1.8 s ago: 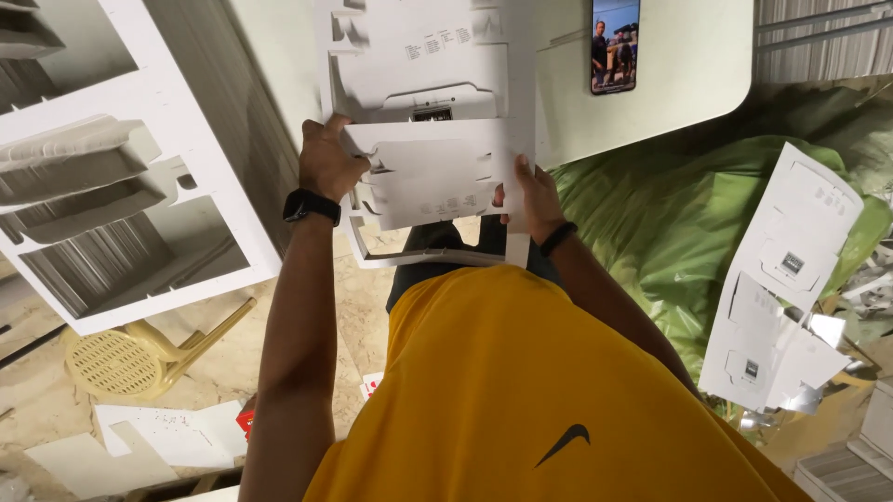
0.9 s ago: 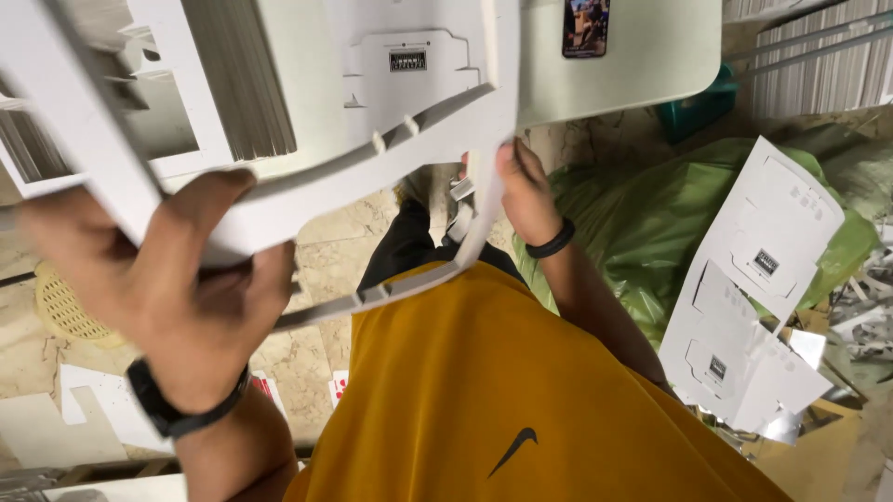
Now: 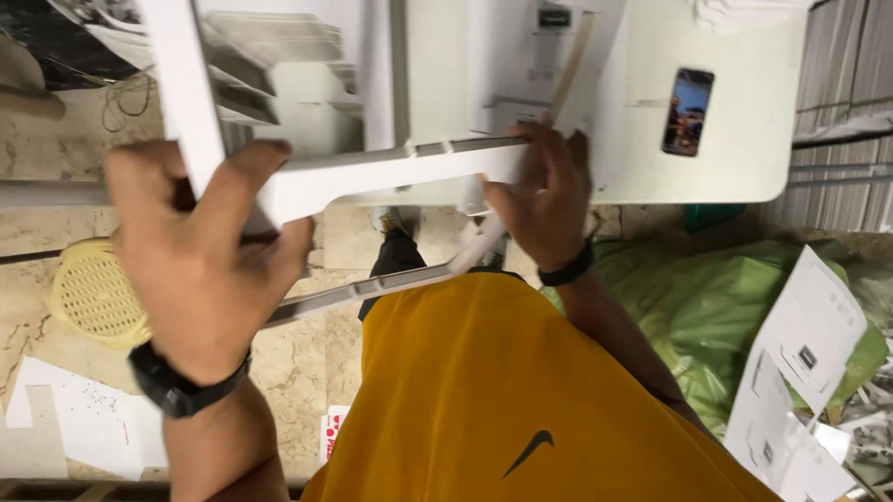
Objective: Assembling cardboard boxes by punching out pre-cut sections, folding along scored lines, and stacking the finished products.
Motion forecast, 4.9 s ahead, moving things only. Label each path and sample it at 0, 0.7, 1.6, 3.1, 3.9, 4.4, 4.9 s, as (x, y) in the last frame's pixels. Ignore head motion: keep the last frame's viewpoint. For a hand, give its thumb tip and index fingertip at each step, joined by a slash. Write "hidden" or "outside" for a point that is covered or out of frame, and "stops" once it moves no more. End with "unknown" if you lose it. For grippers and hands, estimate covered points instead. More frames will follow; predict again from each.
white cardboard cut-out waste frames: (384, 170) outside outside stops
bunch of white die-cut box blanks: (527, 119) (527, 119) (527, 119) (543, 166) (615, 169) (688, 172) (679, 169)
left hand: (306, 189)/(269, 148) outside (193, 25)/outside outside (552, 18)/outside (768, 139)/(750, 97) (799, 152)/(756, 132)
right hand: (493, 177)/(515, 133) outside (329, 19)/outside (553, 179)/(547, 184) unknown

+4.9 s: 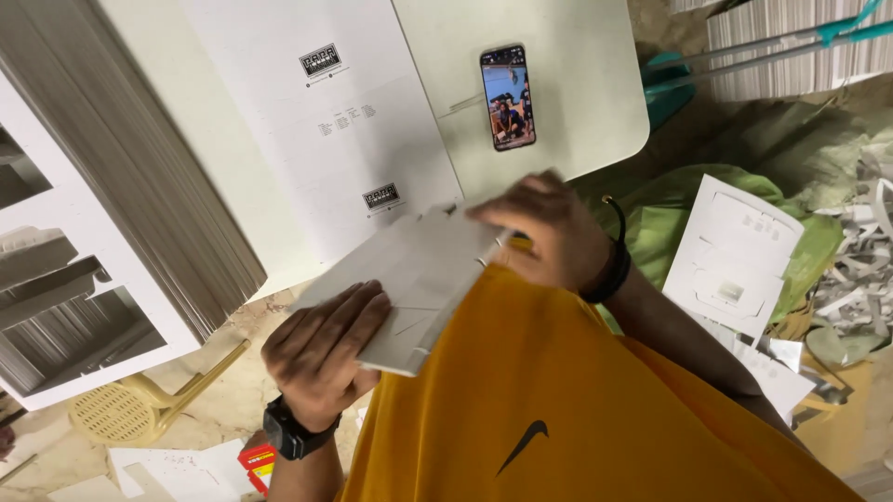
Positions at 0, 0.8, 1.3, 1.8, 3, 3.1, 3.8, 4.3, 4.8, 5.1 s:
bunch of white die-cut box blanks: (412, 279) (407, 269) (278, 219) (279, 194) hidden hidden hidden hidden hidden hidden
batch of white printed pre-cut sheets: (331, 88) (331, 88) (331, 88) (331, 88) (331, 88) (331, 88) (331, 88) (336, 94) (342, 134) (338, 130)
left hand: (379, 364)/(388, 301) (365, 345)/(365, 301) (203, 340)/(228, 386) (189, 306)/(210, 330) (262, 229)/(256, 214) (271, 224)/(265, 212) (330, 252)/(314, 248) (331, 249)/(321, 249) (346, 286)/(327, 280) (347, 296)/(324, 283)
right hand: (492, 238)/(476, 220) (463, 210)/(475, 174) (415, 254)/(393, 232) (418, 239)/(404, 226) (588, 8)/(604, 14) (568, 26)/(583, 36) (460, 204)/(476, 184) (463, 199)/(471, 190) (460, 239)/(468, 217) (459, 249)/(461, 200)

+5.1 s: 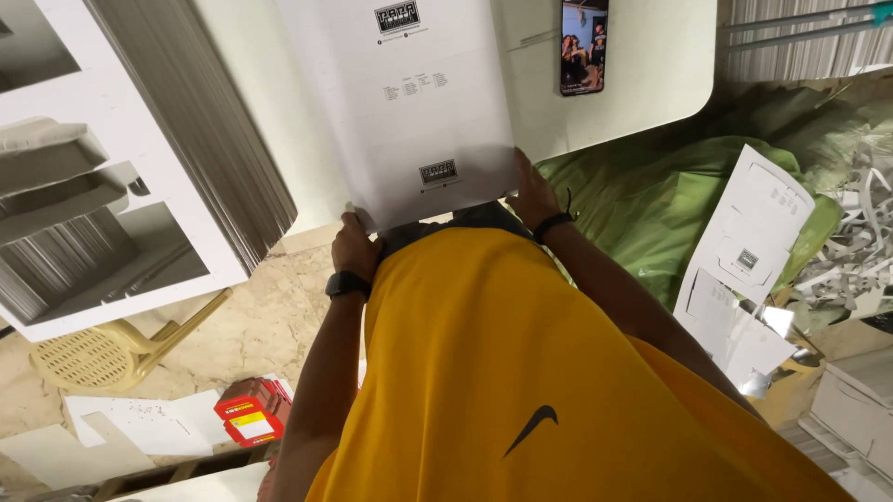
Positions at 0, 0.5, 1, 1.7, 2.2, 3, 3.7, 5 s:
batch of white printed pre-cut sheets: (405, 53) (408, 56) (418, 50) (426, 46) (421, 46) outside outside (417, 57)
left hand: (383, 242)/(359, 227) (375, 237)/(359, 226) (367, 194)/(366, 197) (370, 213)/(371, 212) (315, 191)/(342, 202) (360, 141)/(345, 123) (313, 43)/(302, 95) (351, 151)/(333, 120)
right hand: (506, 202)/(516, 149) (504, 199)/(516, 148) (519, 158)/(527, 133) (539, 126)/(528, 94) (501, 107)/(496, 96) (491, 68)/(491, 67) (495, 17)/(489, 57) (513, 105)/(509, 88)

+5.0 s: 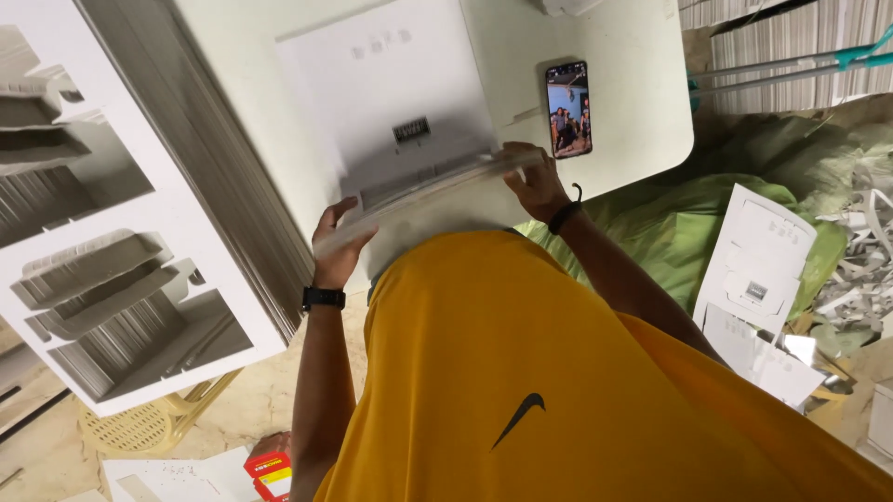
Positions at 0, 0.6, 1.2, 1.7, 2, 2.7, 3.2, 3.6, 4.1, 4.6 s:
batch of white printed pre-cut sheets: (421, 160) (418, 161) (405, 130) stops
left hand: (368, 227)/(351, 201) (363, 257)/(370, 243) (390, 264)/(354, 250) (401, 291)/(360, 253) (367, 249)/(351, 239) (370, 199)/(349, 207) (372, 195)/(346, 200) (369, 205)/(348, 211) (369, 213)/(348, 216) (379, 211)/(353, 211)
right hand: (509, 172)/(504, 156) (527, 200)/(518, 176) (496, 239)/(513, 192) (510, 250)/(492, 216) (515, 242)/(506, 211) (388, 215)/(400, 229) (366, 212)/(389, 224) (358, 206)/(385, 214) (369, 211)/(385, 218) (372, 205)/(385, 217)

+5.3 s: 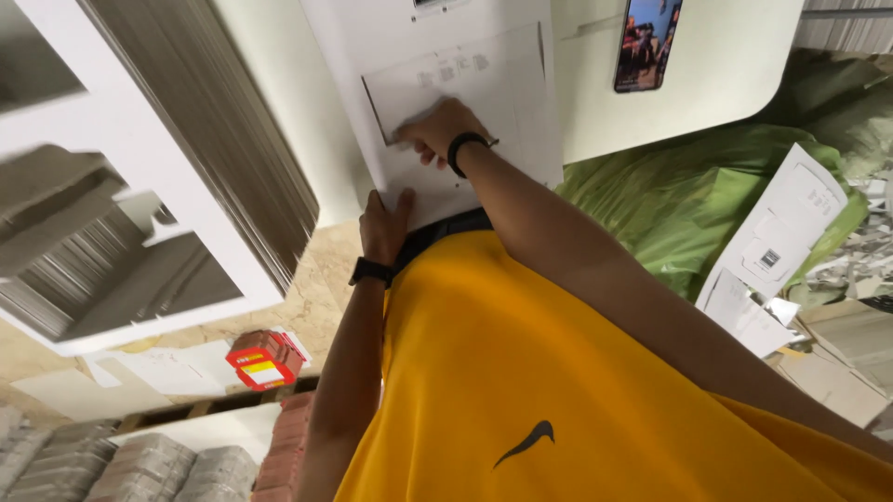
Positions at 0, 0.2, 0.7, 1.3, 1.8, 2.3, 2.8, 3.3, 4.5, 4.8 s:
batch of white printed pre-cut sheets: (444, 35) (441, 44) (448, 91) (454, 110) (449, 117) (451, 112) (452, 108) (450, 102) (445, 66) (443, 61)
left hand: (411, 186)/(393, 198) (421, 211)/(410, 215) (438, 202)/(435, 214) (467, 193)/(460, 211) (479, 200)/(480, 223) (469, 204)/(463, 211) (450, 201)/(428, 209) (444, 206)/(416, 224) (385, 193)/(362, 172) (387, 193)/(360, 164)
right hand: (393, 136)/(416, 149) (393, 135)/(409, 148) (477, 146)/(475, 146) (481, 194)/(448, 117) (494, 180)/(439, 116) (481, 194)/(441, 113) (431, 207)/(437, 107) (425, 203)/(434, 105) (422, 201)/(427, 111) (419, 179)/(435, 113)

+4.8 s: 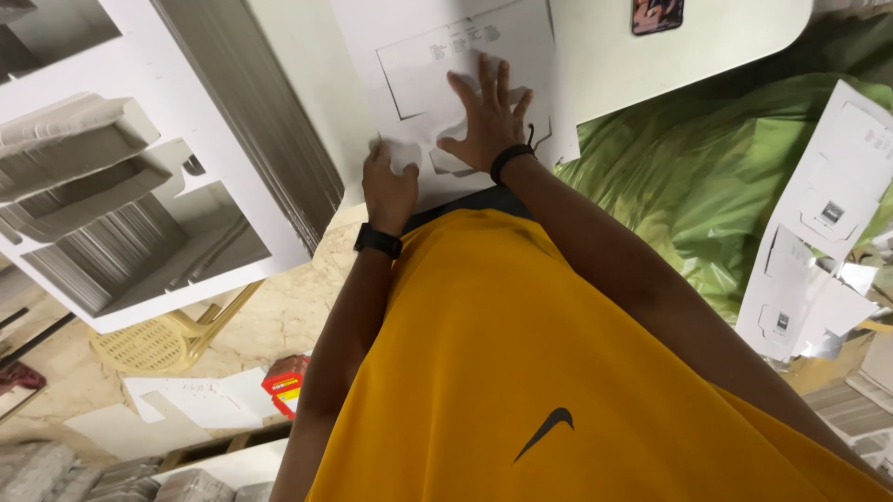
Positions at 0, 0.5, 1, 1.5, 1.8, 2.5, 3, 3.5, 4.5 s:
left hand: (408, 164)/(380, 140) (400, 148)/(393, 155) (401, 149)/(392, 152) (409, 132)/(401, 138) (412, 129)/(400, 141) (419, 127)/(389, 146) (432, 128)/(416, 147) (408, 129)/(379, 129) (417, 145)/(393, 131)
right hand: (440, 147)/(451, 76) (421, 149)/(459, 60) (421, 150)/(457, 63) (430, 136)/(456, 65) (431, 127)/(471, 57) (420, 141)/(478, 56) (441, 132)/(465, 56) (427, 136)/(462, 56) (412, 123)/(427, 134)

